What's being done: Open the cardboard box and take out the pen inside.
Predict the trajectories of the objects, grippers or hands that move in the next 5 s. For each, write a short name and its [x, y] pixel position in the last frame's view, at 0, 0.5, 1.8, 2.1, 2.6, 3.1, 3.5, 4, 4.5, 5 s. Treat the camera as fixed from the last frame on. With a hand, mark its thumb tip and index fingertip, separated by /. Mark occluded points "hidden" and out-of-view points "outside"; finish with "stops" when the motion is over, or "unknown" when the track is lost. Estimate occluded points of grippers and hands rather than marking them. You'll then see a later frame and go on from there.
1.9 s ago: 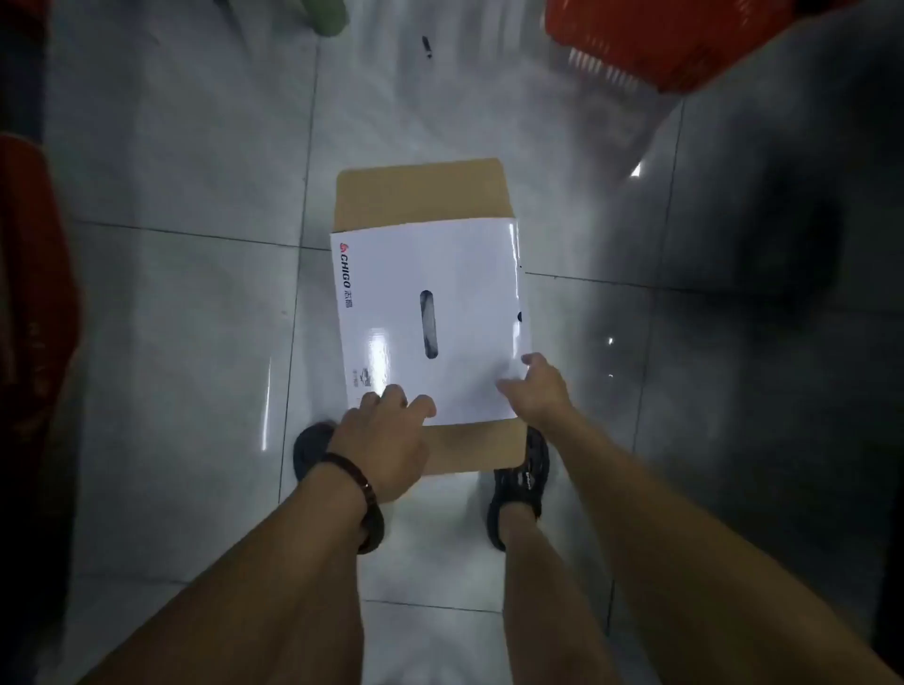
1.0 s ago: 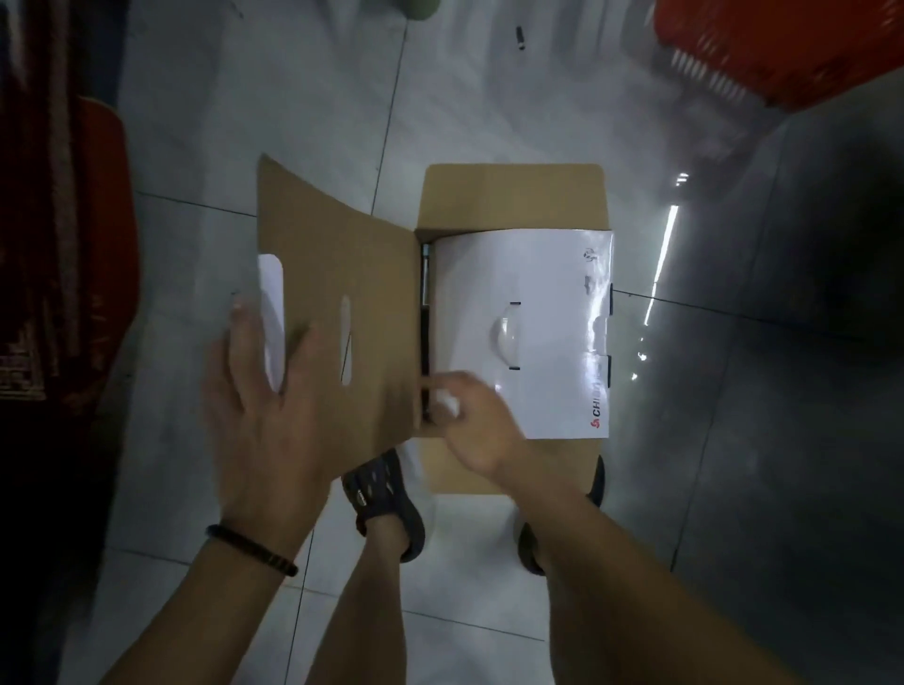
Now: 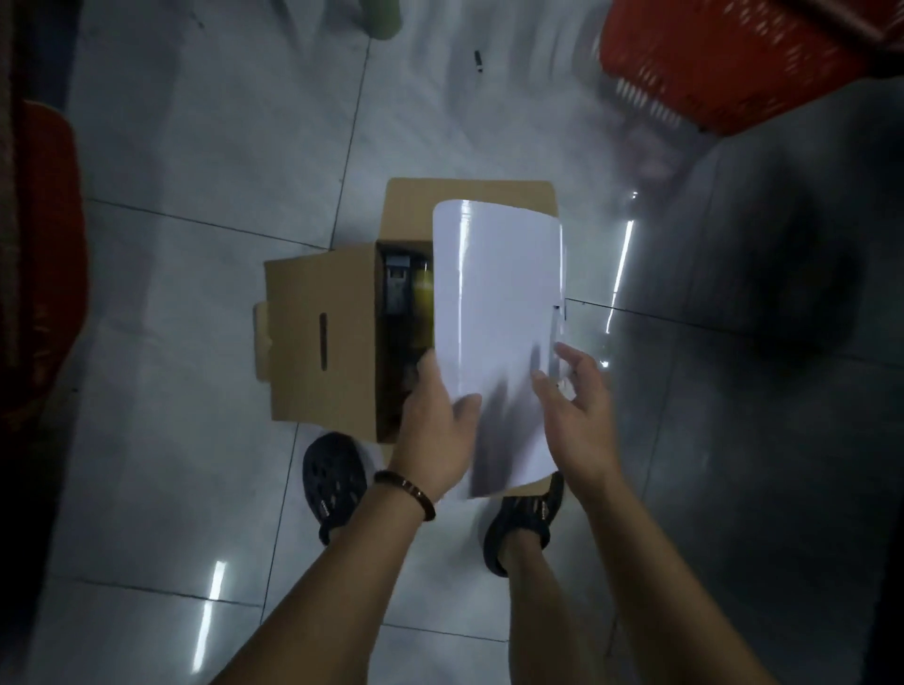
cardboard box: [463, 339] [498, 342] [466, 344] [466, 344] [466, 344] [466, 344] [466, 344] [466, 344] hidden hidden
bunch of green and pink pens: hidden [495, 397] [495, 397] [495, 397] [492, 387] [413, 381] hidden hidden hidden hidden
left hand: [476, 392]/[439, 334] [586, 453]/[582, 436] [450, 443]/[447, 422] [444, 433]/[446, 417] [450, 432]/[451, 398] [319, 474]/[328, 456] unknown
right hand: [543, 367]/[559, 340] [652, 429]/[696, 368] [517, 409]/[510, 379] [518, 407]/[511, 385] [500, 404]/[507, 400] [339, 462]/[335, 425] unknown

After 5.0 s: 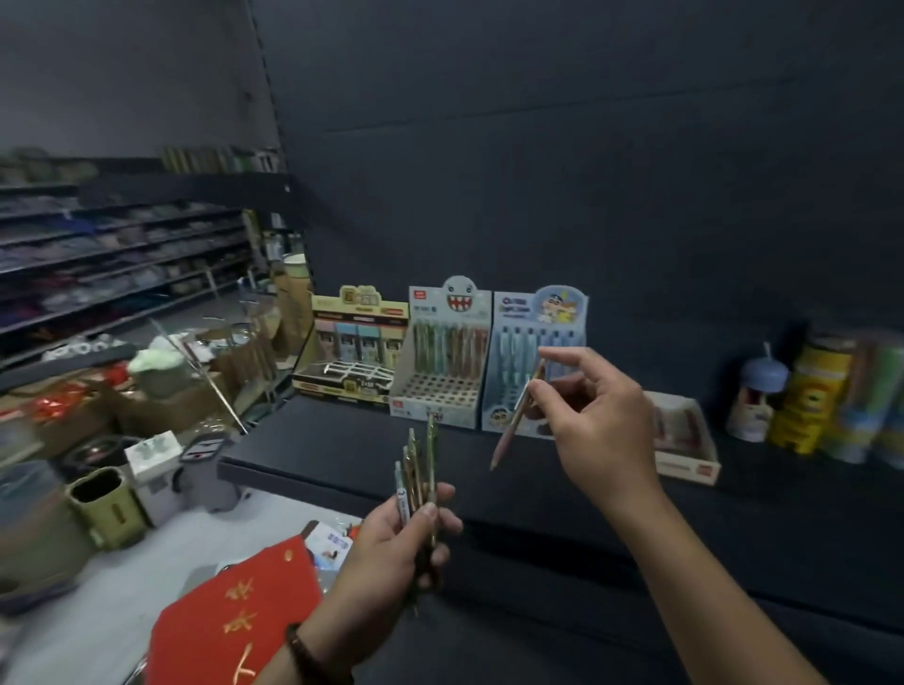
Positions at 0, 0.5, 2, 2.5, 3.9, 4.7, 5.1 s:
bunch of green and pink pens: [417, 501] [399, 397] [369, 365] [371, 367] [370, 369] hidden hidden
pink pen: [517, 415] [466, 336] hidden hidden hidden hidden hidden
pink pen: hidden hidden hidden hidden hidden [406, 337] [444, 334]
teal pen: hidden hidden hidden hidden [356, 368] [383, 369] [401, 360]
left hand: [433, 509]/[448, 497] [414, 408]/[419, 393] [379, 367]/[389, 363] [379, 374]/[394, 377] [376, 379]/[383, 356] [399, 369]/[404, 361] [413, 365]/[423, 345]
right hand: [534, 381]/[538, 354] [466, 312]/[467, 302] [420, 315]/[425, 295] [405, 329]/[407, 311] [425, 319]/[427, 303] [421, 315]/[424, 299] [457, 316]/[463, 292]

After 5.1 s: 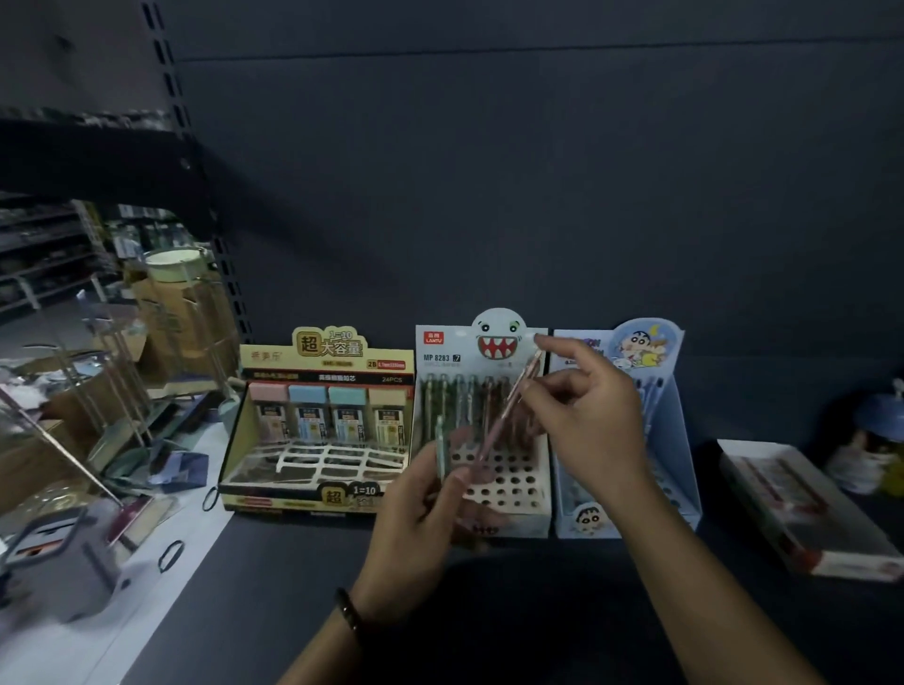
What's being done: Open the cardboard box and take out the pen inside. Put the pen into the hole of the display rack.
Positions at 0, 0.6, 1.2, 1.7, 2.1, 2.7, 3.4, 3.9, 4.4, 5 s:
teal pen: [444, 463] [422, 454] [450, 435] [472, 412] [465, 409] [465, 417] hidden hidden hidden hidden
left hand: [464, 467]/[476, 431] [433, 467]/[453, 441] [438, 473]/[449, 463] [454, 493]/[449, 483] [471, 518]/[489, 508] [471, 525]/[487, 504] unknown
right hand: [526, 380]/[532, 340] [507, 399]/[503, 363] [468, 409]/[465, 369] [493, 375]/[494, 355] [474, 381]/[472, 366] [484, 412]/[484, 367] outside unknown

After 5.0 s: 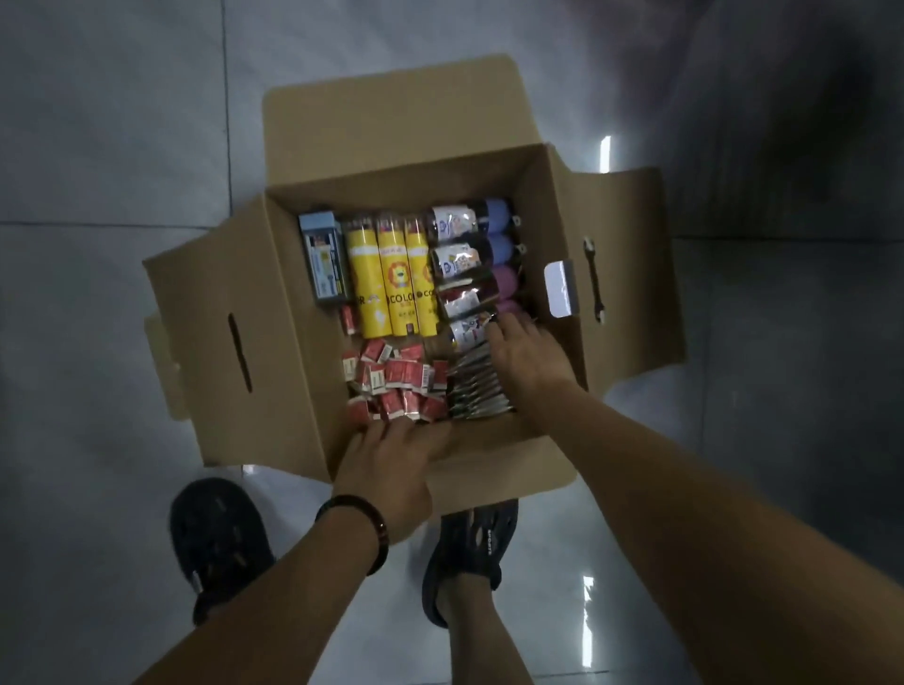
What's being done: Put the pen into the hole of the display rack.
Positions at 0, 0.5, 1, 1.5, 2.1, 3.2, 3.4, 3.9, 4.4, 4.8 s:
bunch of pink and teal pens: [480, 367] [480, 367] [481, 356] [344, 466] hidden hidden hidden hidden hidden hidden
left hand: [410, 482]/[450, 425] [419, 482]/[463, 426] [415, 488]/[458, 436] [303, 538]/[317, 432] unknown
right hand: [511, 365]/[492, 326] [513, 365]/[496, 329] [517, 364]/[506, 333] [352, 516]/[325, 465] unknown

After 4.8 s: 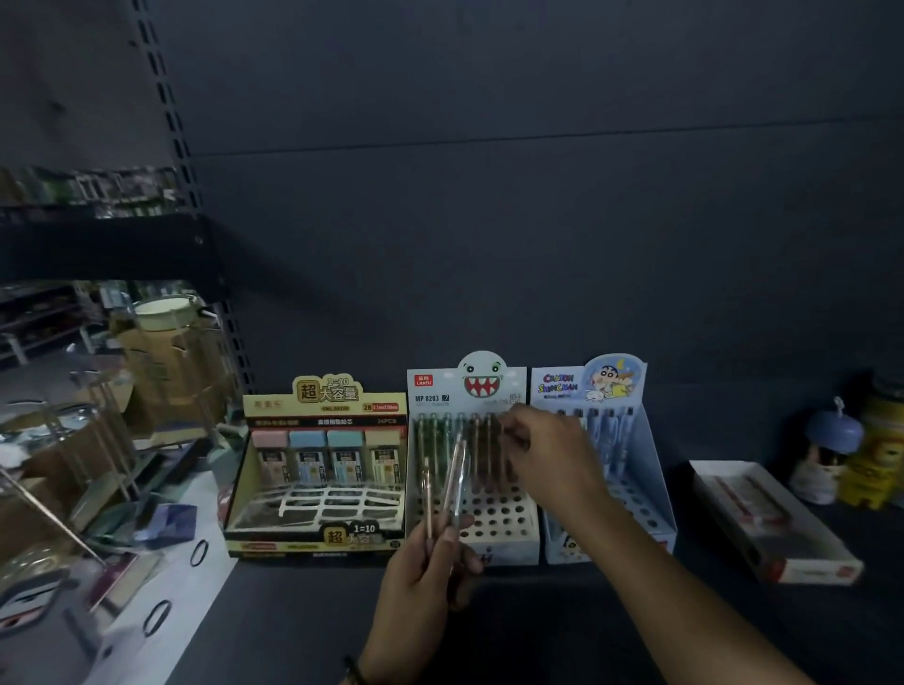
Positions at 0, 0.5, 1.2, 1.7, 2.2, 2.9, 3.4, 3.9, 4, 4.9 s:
bunch of pink and teal pens: [446, 491] [431, 497] [412, 494] [414, 493] hidden hidden hidden hidden hidden hidden
teal pen: [459, 487] [464, 481] [470, 450] [461, 456] [461, 454] [461, 454] [461, 454] hidden hidden hidden
pink pen: hidden hidden hidden hidden [475, 464] [520, 443] [515, 454] hidden hidden hidden
brownish pink pen: hidden hidden hidden hidden [441, 518] [440, 502] [456, 498] [465, 490] [464, 485] [479, 457]
left hand: [451, 526]/[472, 521] [445, 524]/[464, 525] [431, 536]/[448, 501] [440, 525]/[444, 534] [453, 529]/[477, 534] [437, 523]/[455, 511] [452, 536]/[457, 526] [465, 541]/[461, 524] [465, 542]/[457, 521] [501, 617]/[495, 556]
right hand: [506, 433]/[499, 419] [464, 463]/[463, 433] [465, 414]/[467, 389] [462, 425]/[454, 409] [482, 437]/[475, 404] [521, 409]/[520, 384] [517, 421]/[504, 407] [472, 459]/[473, 440] [469, 454]/[471, 436] [480, 435]/[477, 419]

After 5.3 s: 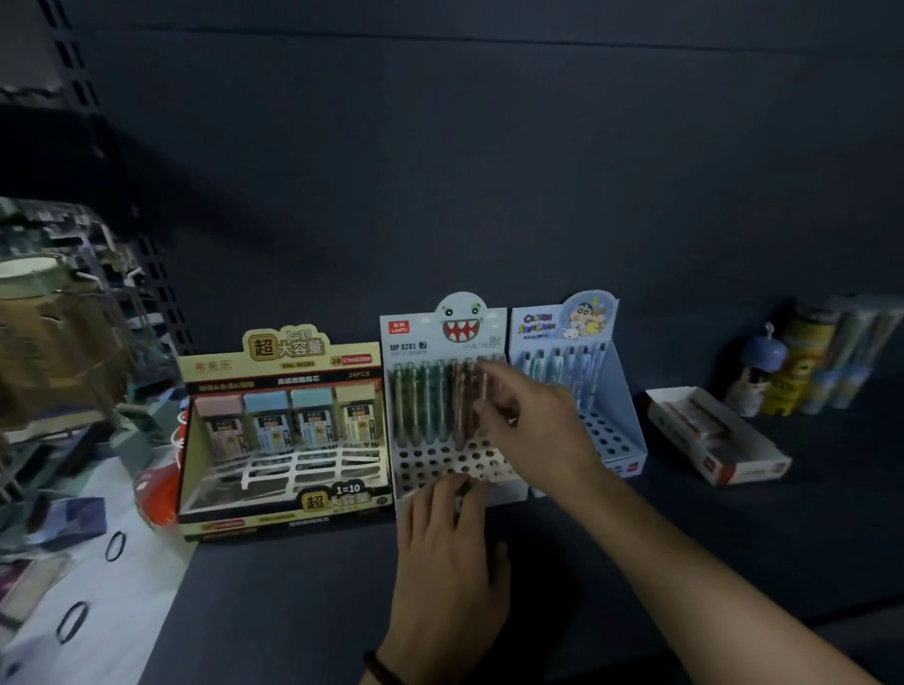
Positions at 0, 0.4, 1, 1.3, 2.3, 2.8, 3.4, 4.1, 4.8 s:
left hand: [500, 547]/[490, 488] [725, 652]/[745, 647] unknown
right hand: [479, 401]/[475, 361] [766, 572]/[769, 570] unknown

